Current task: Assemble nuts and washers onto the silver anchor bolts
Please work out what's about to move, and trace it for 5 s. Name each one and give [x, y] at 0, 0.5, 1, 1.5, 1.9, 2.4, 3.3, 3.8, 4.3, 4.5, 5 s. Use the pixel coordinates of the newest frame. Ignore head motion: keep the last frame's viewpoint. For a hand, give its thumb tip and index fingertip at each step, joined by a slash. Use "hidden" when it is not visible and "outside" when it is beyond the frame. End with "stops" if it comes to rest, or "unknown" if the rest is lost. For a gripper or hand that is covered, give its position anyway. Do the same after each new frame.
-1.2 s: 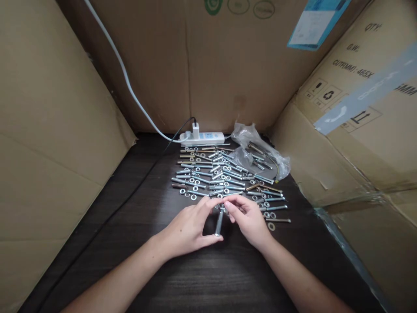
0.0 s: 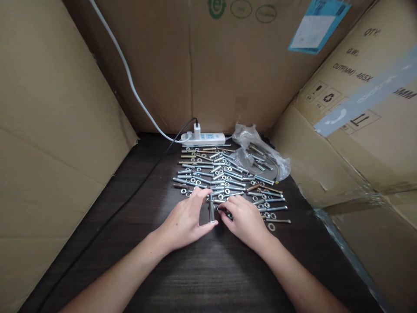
silver anchor bolt: [212, 209] [213, 211] [219, 221] [221, 222] [221, 222] [221, 223] [220, 222] [219, 224] [217, 219] [211, 209] [211, 211]
left hand: [213, 222]/[213, 194] [214, 225]/[216, 196] [221, 239]/[225, 205] [223, 242]/[226, 203] [224, 246]/[225, 208] [224, 245]/[226, 214] [220, 240]/[228, 204] [219, 240]/[227, 206] [216, 232]/[223, 206] [212, 221]/[212, 196] [213, 222]/[213, 198]
right hand: [224, 212]/[221, 210] [223, 210]/[223, 212] [227, 204]/[223, 206] [228, 205]/[223, 205] [228, 207]/[223, 208] [226, 204]/[224, 206] [222, 207]/[220, 206] [220, 212]/[216, 209] [225, 205]/[217, 205] [238, 197]/[229, 194] [235, 200]/[227, 199]

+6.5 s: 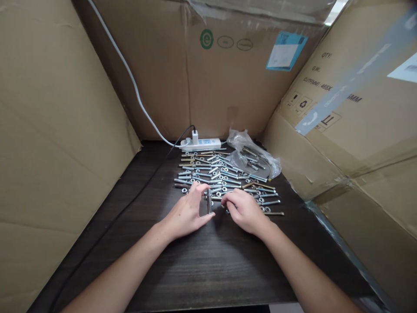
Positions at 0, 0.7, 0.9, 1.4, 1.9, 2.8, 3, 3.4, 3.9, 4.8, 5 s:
silver anchor bolt: [209, 202] [210, 202] [210, 202] [210, 202] [210, 203] [212, 207] [212, 207] [213, 207] [213, 208] [221, 214] [221, 213]
silver hex nut: [228, 210] hidden hidden hidden hidden hidden hidden hidden [229, 210] [225, 197] [225, 195]
left hand: [212, 214]/[211, 190] [211, 215]/[212, 191] [211, 215]/[212, 191] [210, 213]/[211, 191] [210, 215]/[213, 191] [212, 218]/[215, 194] [212, 218]/[215, 194] [212, 218]/[216, 195] [213, 220]/[217, 195] [223, 232]/[224, 197] [224, 231]/[224, 197]
right hand: [230, 203]/[224, 207] [227, 206]/[219, 206] [228, 205]/[220, 206] [220, 211]/[217, 213] [219, 214]/[214, 210] [220, 208]/[215, 203] [222, 206]/[217, 201] [220, 211]/[216, 208] [233, 215]/[232, 211] [226, 197]/[221, 196] [226, 196]/[221, 195]

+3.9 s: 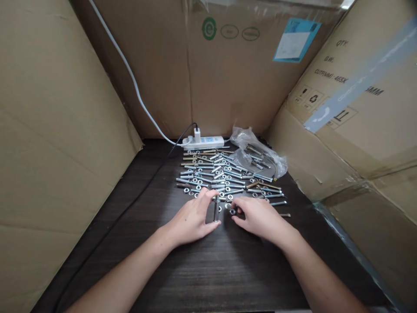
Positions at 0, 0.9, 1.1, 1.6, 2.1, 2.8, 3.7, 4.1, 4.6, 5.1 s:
silver anchor bolt: [216, 210] [224, 216] [225, 215] [226, 214] [225, 218] stops
silver hex nut: [233, 211] [229, 199] [229, 197] [229, 195] [227, 200] [226, 203] [226, 200] [227, 200] [226, 199] [224, 203]
left hand: [216, 222]/[220, 196] [227, 235]/[228, 199] [227, 234]/[228, 198] [227, 235]/[227, 204] [228, 239]/[226, 211] [227, 242]/[227, 201] [224, 235]/[230, 210] [224, 237]/[231, 211] [224, 236]/[231, 210] [225, 236]/[226, 198]
right hand: [237, 216]/[235, 212] [230, 199]/[224, 198] [230, 198]/[224, 196] [232, 198]/[226, 197] [229, 203]/[226, 200] [227, 203]/[225, 202] [228, 202]/[225, 199] [229, 202]/[228, 201] [228, 200]/[224, 198] [226, 203]/[222, 201]

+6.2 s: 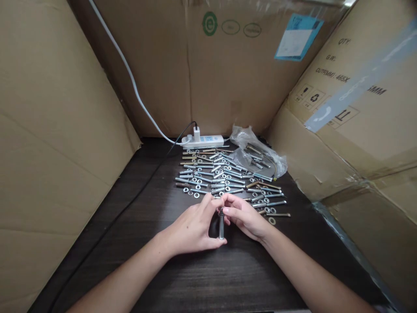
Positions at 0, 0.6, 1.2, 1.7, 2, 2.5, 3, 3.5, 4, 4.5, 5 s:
left hand: [223, 242]/[227, 207] [223, 243]/[227, 205] [223, 241]/[228, 205] [221, 239]/[227, 200] [222, 239]/[227, 203] [221, 238]/[227, 201] [222, 238]/[227, 202] [220, 237]/[226, 201] [219, 234]/[226, 201] stops

